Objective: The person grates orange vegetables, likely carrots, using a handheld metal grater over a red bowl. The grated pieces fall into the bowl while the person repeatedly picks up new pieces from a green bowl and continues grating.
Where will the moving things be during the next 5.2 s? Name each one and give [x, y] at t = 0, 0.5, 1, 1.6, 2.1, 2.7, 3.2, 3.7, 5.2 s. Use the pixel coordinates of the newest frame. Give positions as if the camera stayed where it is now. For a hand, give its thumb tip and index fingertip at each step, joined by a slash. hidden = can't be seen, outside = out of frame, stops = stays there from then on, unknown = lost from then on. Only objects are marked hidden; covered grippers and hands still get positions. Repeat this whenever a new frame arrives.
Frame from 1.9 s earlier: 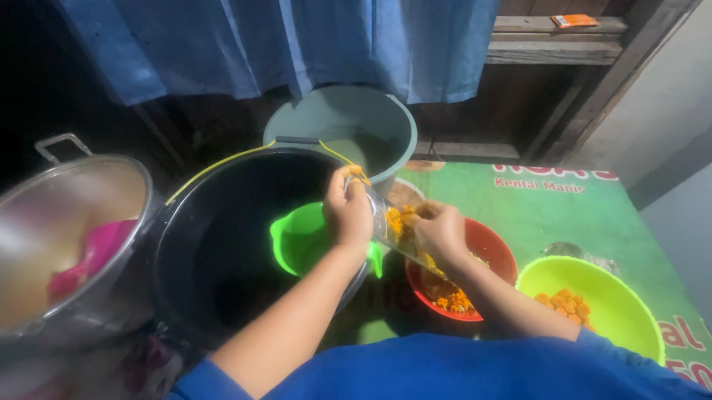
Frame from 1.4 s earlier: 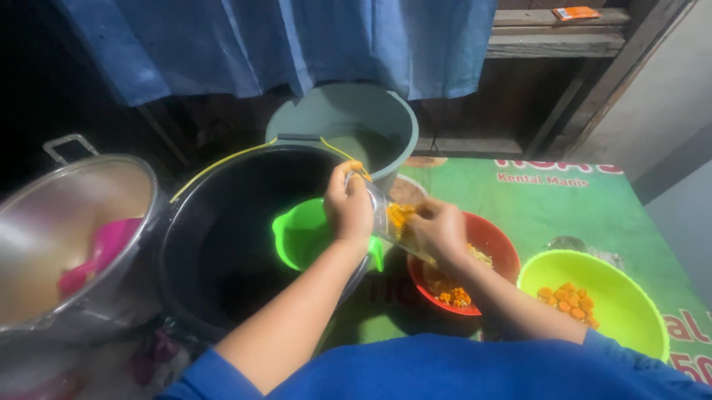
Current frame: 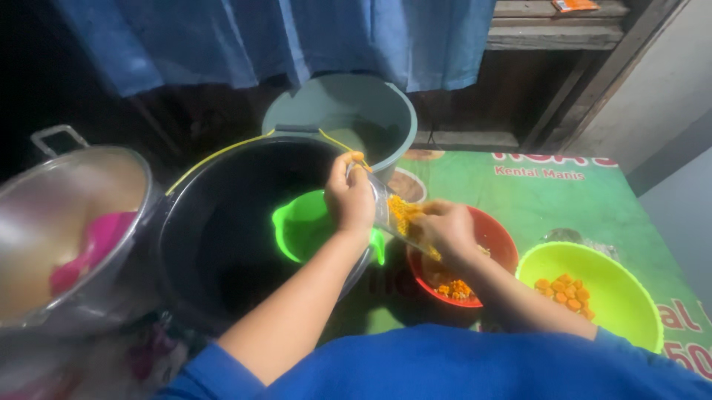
small carrot piece: [415, 212] [419, 220] [419, 220] [408, 214] [421, 223] [433, 210] [436, 230] [429, 217] [435, 230]
right hand: [421, 218]/[420, 215] [426, 230]/[423, 224] [426, 229]/[425, 225] [416, 223]/[415, 215] [428, 233]/[427, 225] [433, 219]/[436, 204] [438, 230]/[437, 224] [430, 220]/[430, 216] [447, 232]/[443, 226]

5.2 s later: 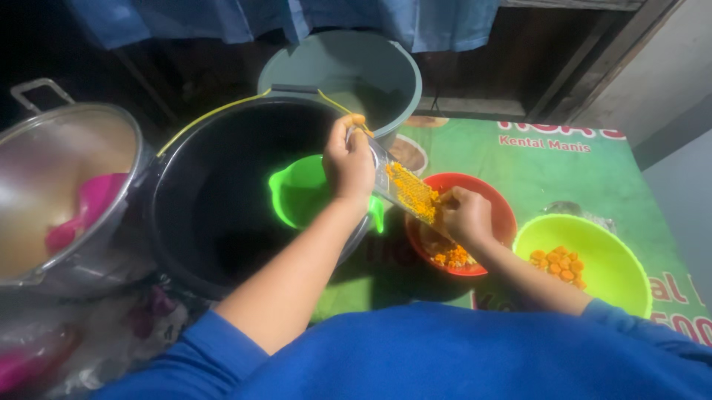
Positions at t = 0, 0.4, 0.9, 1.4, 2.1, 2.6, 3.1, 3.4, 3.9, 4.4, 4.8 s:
flat metal grater: [406, 189] [405, 184] [404, 184] [405, 183] [400, 180] [402, 180] [422, 183] [424, 177] [408, 172] stops
small carrot piece: [435, 200] [431, 192] [435, 197] [434, 194] [411, 180] [415, 182] [451, 204] [451, 206] [418, 167] [420, 173] [421, 172]
left hand: [359, 131]/[363, 120] [358, 129]/[362, 117] [359, 128]/[364, 117] [358, 130]/[361, 116] [357, 128]/[361, 115] [358, 128]/[363, 115] [388, 115]/[386, 105] [379, 91]/[390, 96] [365, 100]/[380, 100] stops
right hand: [447, 202]/[443, 196] [436, 194]/[436, 189] [435, 203]/[435, 199] [434, 204]/[433, 199] [421, 193]/[417, 184] [422, 196]/[421, 187] [452, 215]/[451, 204] [451, 212]/[451, 201] [430, 177]/[424, 164] [430, 184]/[424, 170] [429, 183]/[425, 170]

